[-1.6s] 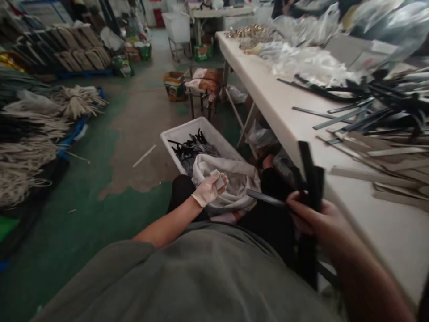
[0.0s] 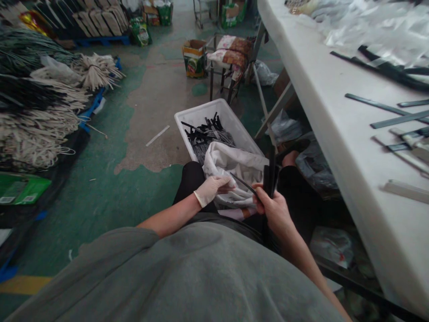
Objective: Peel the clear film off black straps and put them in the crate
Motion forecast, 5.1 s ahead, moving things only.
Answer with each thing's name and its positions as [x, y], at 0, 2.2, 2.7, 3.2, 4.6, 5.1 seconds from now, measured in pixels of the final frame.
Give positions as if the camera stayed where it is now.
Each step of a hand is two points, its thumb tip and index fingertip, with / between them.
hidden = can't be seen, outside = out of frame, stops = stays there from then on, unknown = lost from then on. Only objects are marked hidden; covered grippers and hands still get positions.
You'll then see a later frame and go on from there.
bunch of black straps: [270, 188] hidden [265, 196] [269, 201] [296, 202] [352, 233]
clear film sleeve: [226, 182] hidden hidden hidden [264, 201] [246, 214]

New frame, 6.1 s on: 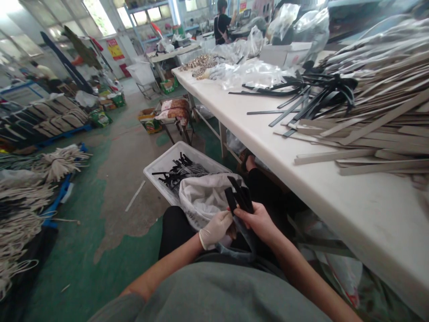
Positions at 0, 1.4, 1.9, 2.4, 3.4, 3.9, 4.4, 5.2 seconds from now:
bunch of black straps: [241, 202] [223, 195] [233, 200] [244, 205] [258, 178] [265, 165] [264, 171] [271, 178]
clear film sleeve: [246, 236] hidden hidden [231, 232] [226, 222] [198, 153] hidden hidden
left hand: [236, 212]/[241, 223] [221, 192]/[229, 193] unknown

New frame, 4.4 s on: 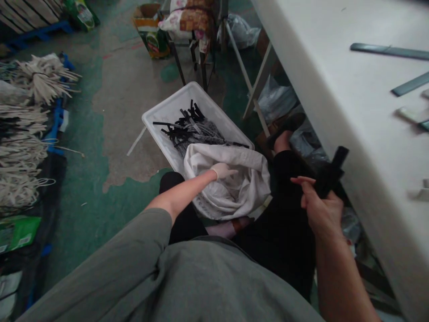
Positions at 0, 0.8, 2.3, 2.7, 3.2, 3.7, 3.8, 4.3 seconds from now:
bunch of black straps: [328, 179] [336, 196] [280, 200] [302, 184] [291, 169] [265, 213] [262, 217] [234, 218]
clear film sleeve: hidden hidden [240, 213] [247, 219] [245, 217] [163, 176] [192, 194] [214, 207]
left hand: [237, 167]/[231, 169] [197, 178]/[199, 171] [224, 213]/[228, 213] [237, 239]/[241, 228] [225, 258]/[224, 256] [144, 144]/[148, 150] [184, 173]/[185, 180] [212, 194]/[213, 199]
right hand: [303, 181]/[298, 178] [311, 194]/[305, 194] [263, 203]/[268, 211] [284, 188]/[286, 197] [270, 177]/[273, 185] [258, 224]/[251, 225] [255, 231]/[246, 231] [226, 228]/[221, 236]

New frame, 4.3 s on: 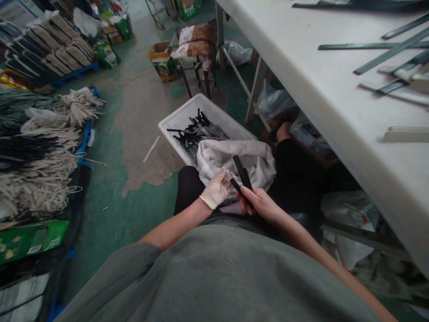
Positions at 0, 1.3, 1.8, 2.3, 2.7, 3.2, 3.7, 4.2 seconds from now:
bunch of black straps: [244, 181] hidden [244, 190] [208, 180] [223, 200] [220, 191] [220, 187] [232, 175]
clear film sleeve: [227, 179] hidden hidden [62, 126] [167, 188] [174, 184] [182, 181] [190, 183]

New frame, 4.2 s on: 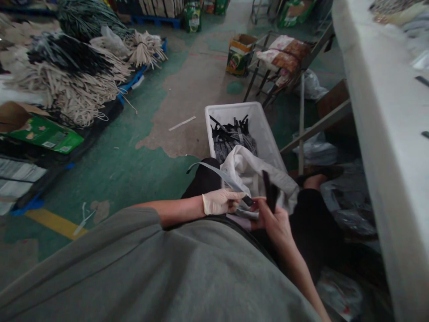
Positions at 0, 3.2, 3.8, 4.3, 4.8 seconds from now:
white woven sack: [258, 181] hidden [358, 186] [308, 192] [285, 191]
bunch of black straps: [270, 195] [330, 223] [283, 194] [255, 240] [281, 240]
right hand: [257, 201]/[253, 204] [331, 224]/[329, 219] [285, 198]/[284, 182] [259, 231]/[249, 227] [298, 240]/[283, 227]

